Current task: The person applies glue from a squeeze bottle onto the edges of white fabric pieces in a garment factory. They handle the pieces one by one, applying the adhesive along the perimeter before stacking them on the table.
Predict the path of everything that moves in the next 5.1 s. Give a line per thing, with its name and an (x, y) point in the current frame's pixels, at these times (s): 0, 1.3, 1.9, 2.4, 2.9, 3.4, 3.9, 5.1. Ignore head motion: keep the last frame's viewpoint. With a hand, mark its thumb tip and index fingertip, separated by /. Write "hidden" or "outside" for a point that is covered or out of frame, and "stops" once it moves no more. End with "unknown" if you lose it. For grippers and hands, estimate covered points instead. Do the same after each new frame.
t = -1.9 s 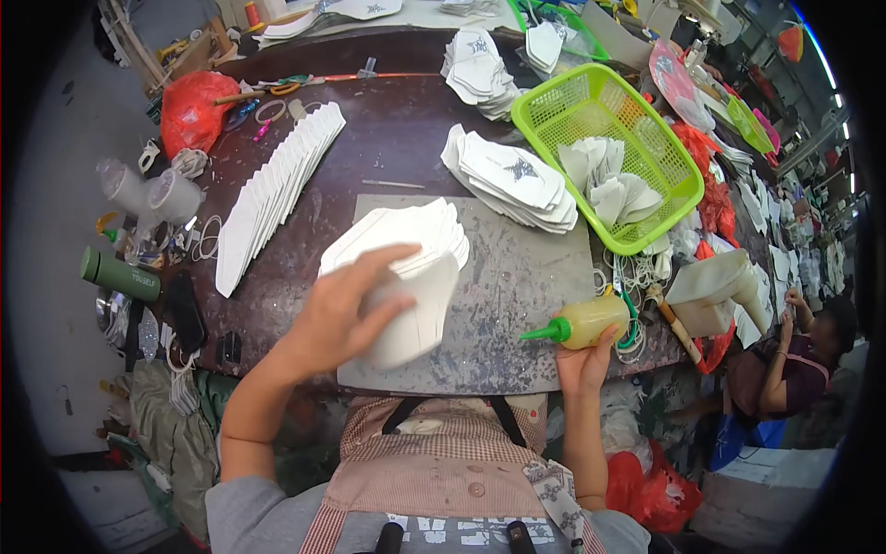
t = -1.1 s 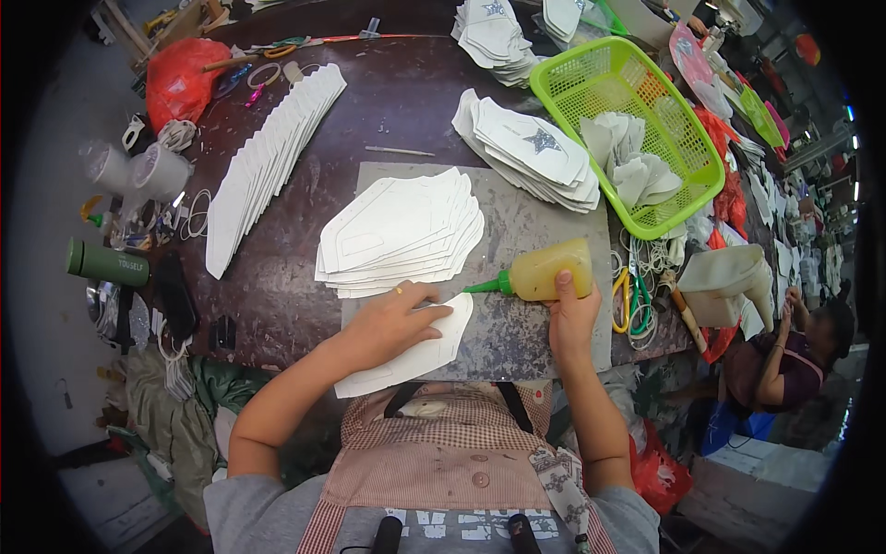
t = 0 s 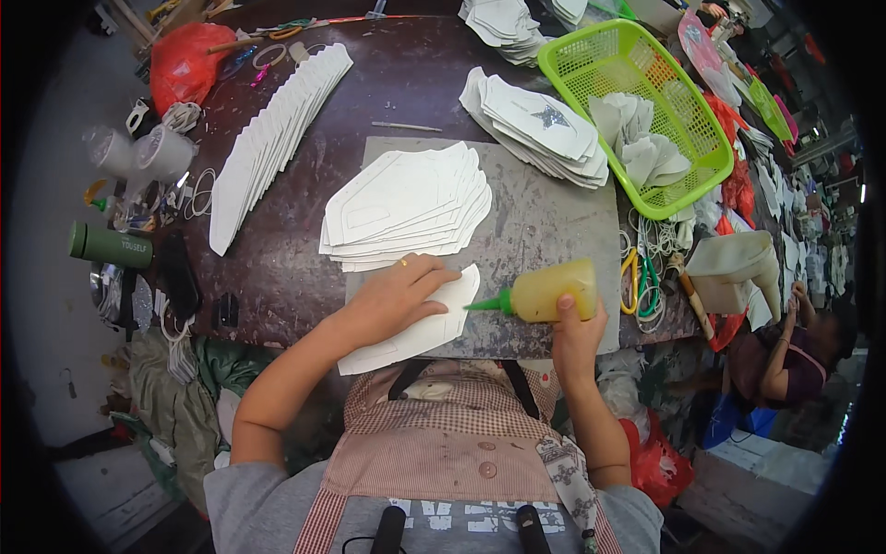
yellow glue bottle with green nozzle: (551, 292) (604, 261) (598, 264) (604, 282) (555, 252) (550, 283) (553, 290) (613, 273)
white fabric piece: (411, 324) (238, 206) (221, 207) (221, 207) (221, 207) (221, 207) (221, 207) hidden
white fabric piece: (395, 195) (395, 195) (400, 185) (411, 337) (407, 330) (407, 329) (406, 327) (218, 211)
left hand: (440, 314)/(456, 277) (234, 178)/(219, 162) (428, 195)/(413, 153) (437, 316)/(456, 278) (432, 326)/(450, 296) (431, 326)/(449, 296) (432, 324)/(448, 295) (213, 185)/(203, 169)
right hand: (561, 296)/(561, 284) (632, 270)/(614, 244) (629, 271)/(608, 246) (636, 286)/(612, 260) (570, 249)/(566, 238) (565, 276)/(565, 263) (562, 293)/(564, 278) (640, 280)/(619, 255)

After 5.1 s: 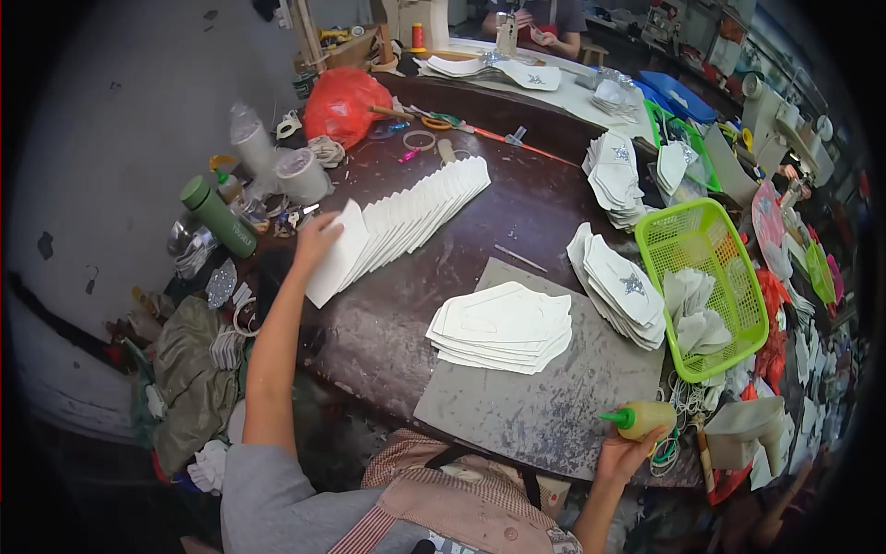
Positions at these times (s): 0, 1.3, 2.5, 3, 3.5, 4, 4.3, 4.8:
yellow glue bottle with green nozzle: (644, 420) (608, 404) (576, 443) (574, 448) (653, 424) (660, 421) (665, 421) (659, 404)
white fabric piece: (336, 255) (359, 268) (359, 268) (359, 268) hidden hidden hidden hidden
white fabric piece: (500, 313) (469, 422) (472, 420) (475, 420) (374, 305) (335, 266) (325, 272) (325, 272)
left hand: (339, 230)/(334, 212) (496, 419)/(515, 405) (495, 419)/(514, 405) (499, 416)/(526, 388) (373, 280)/(369, 266) (344, 242)/(332, 226) (318, 273)/(293, 246) (307, 275)/(260, 249)
right hand: (664, 429)/(653, 405) (621, 405)/(622, 396) (590, 443)/(597, 432) (584, 453)/(587, 440) (672, 436)/(664, 411) (675, 430)/(666, 407) (679, 430)/(670, 406) (678, 415)/(669, 395)

